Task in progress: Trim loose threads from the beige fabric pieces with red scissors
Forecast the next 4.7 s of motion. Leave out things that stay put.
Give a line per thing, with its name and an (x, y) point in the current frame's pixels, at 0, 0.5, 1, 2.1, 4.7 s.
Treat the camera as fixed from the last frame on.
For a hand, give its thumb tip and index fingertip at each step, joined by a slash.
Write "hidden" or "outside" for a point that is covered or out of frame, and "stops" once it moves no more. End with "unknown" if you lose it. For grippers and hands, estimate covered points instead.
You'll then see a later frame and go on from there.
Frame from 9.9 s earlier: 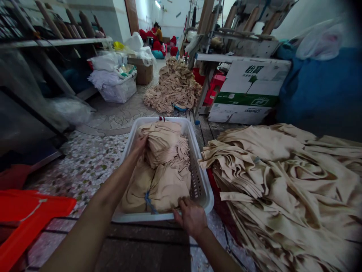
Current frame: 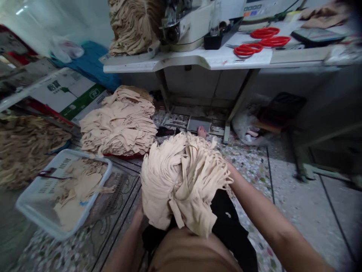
bundle of beige fabric pieces: hidden (178, 181) (183, 179) (181, 183) (174, 172)

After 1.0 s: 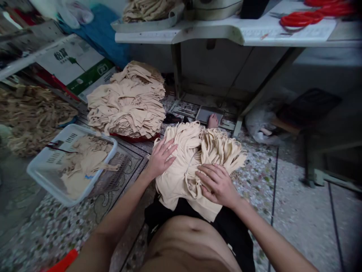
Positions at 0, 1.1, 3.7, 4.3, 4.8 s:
bundle of beige fabric pieces: (195, 166) (195, 169) (188, 157) (197, 159) (199, 163)
red-handled scissors: (295, 20) (295, 20) hidden (251, 169) (245, 217)
left hand: (175, 157)/(177, 146) (186, 182)/(193, 172) (227, 194)/(228, 191) (232, 159)/(221, 157) (242, 183)/(232, 182)
right hand: (205, 186)/(196, 174) (233, 168)/(240, 153) unknown

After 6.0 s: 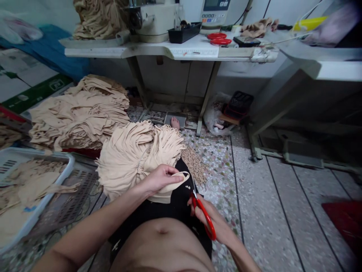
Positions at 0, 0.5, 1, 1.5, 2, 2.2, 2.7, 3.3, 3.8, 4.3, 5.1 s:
bundle of beige fabric pieces: (140, 159) (143, 157) (145, 157) (148, 158) (148, 160) (145, 163) (141, 164) (144, 158) stops
red-handled scissors: (200, 208) (197, 207) (201, 211) (200, 206) (202, 193) (193, 194) (185, 192) (192, 197) (188, 199) (193, 208) (192, 212)
left hand: (186, 179)/(183, 181) (188, 181)/(186, 181) (193, 184)/(190, 186) (196, 191)/(192, 192) (171, 198)/(174, 195) (153, 156)/(152, 153) (158, 159)/(154, 155) (179, 167)/(177, 168) (181, 173)/(179, 174) (187, 183)/(183, 185) (184, 191)/(181, 193)
right hand: (194, 207)/(190, 206) (188, 206)/(194, 210) (193, 209)/(194, 213) (191, 203)/(198, 210) (189, 192)/(196, 198) (180, 192)/(188, 199) (173, 195)/(183, 197) (184, 193)/(184, 198) (179, 197)/(184, 203) (187, 204)/(187, 211) (183, 210)/(187, 216)

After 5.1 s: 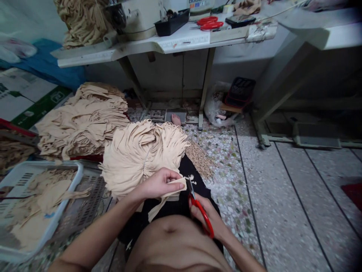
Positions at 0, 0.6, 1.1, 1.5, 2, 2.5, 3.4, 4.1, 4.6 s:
red-handled scissors: (198, 208) (198, 205) (199, 194) (198, 192) (203, 180) (207, 178) (206, 192) (199, 200) (204, 204)
left hand: (187, 188)/(184, 190) (189, 189)/(187, 193) (161, 158)/(161, 157) (164, 155)/(160, 152) (177, 166)/(174, 156) (191, 188)/(186, 188) (188, 169)/(186, 172) (190, 176)/(187, 179) (197, 184)/(194, 187)
right hand: (189, 206)/(193, 212) (186, 205)/(197, 210) (186, 194)/(197, 200) (184, 193)/(195, 197) (188, 180)/(196, 184) (188, 179)/(199, 177) (197, 187)/(200, 194) (188, 199)/(199, 205) (196, 204)/(200, 210)

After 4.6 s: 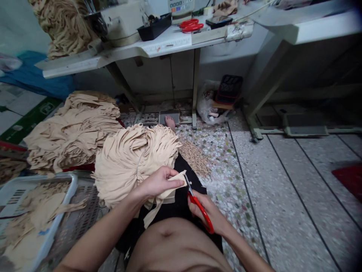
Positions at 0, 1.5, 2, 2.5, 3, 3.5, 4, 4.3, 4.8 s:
red-handled scissors: (196, 203) (192, 199) (186, 177) (195, 179) (197, 181) (194, 182) (196, 178) (190, 194) (188, 200)
left hand: (187, 184)/(185, 188) (152, 160)/(149, 155) (164, 202)/(165, 192) (172, 184)/(168, 174) (179, 197)/(172, 187) (177, 198)/(173, 187) (173, 189)/(172, 189) (168, 173)/(168, 174) (174, 177)/(173, 179)
right hand: (188, 204)/(193, 210) (183, 194)/(188, 206) (169, 181)/(178, 176) (180, 181)/(187, 180) (178, 187)/(187, 181) (177, 188)/(186, 181) (178, 180)/(186, 176) (182, 191)/(183, 199) (177, 200)/(184, 203)

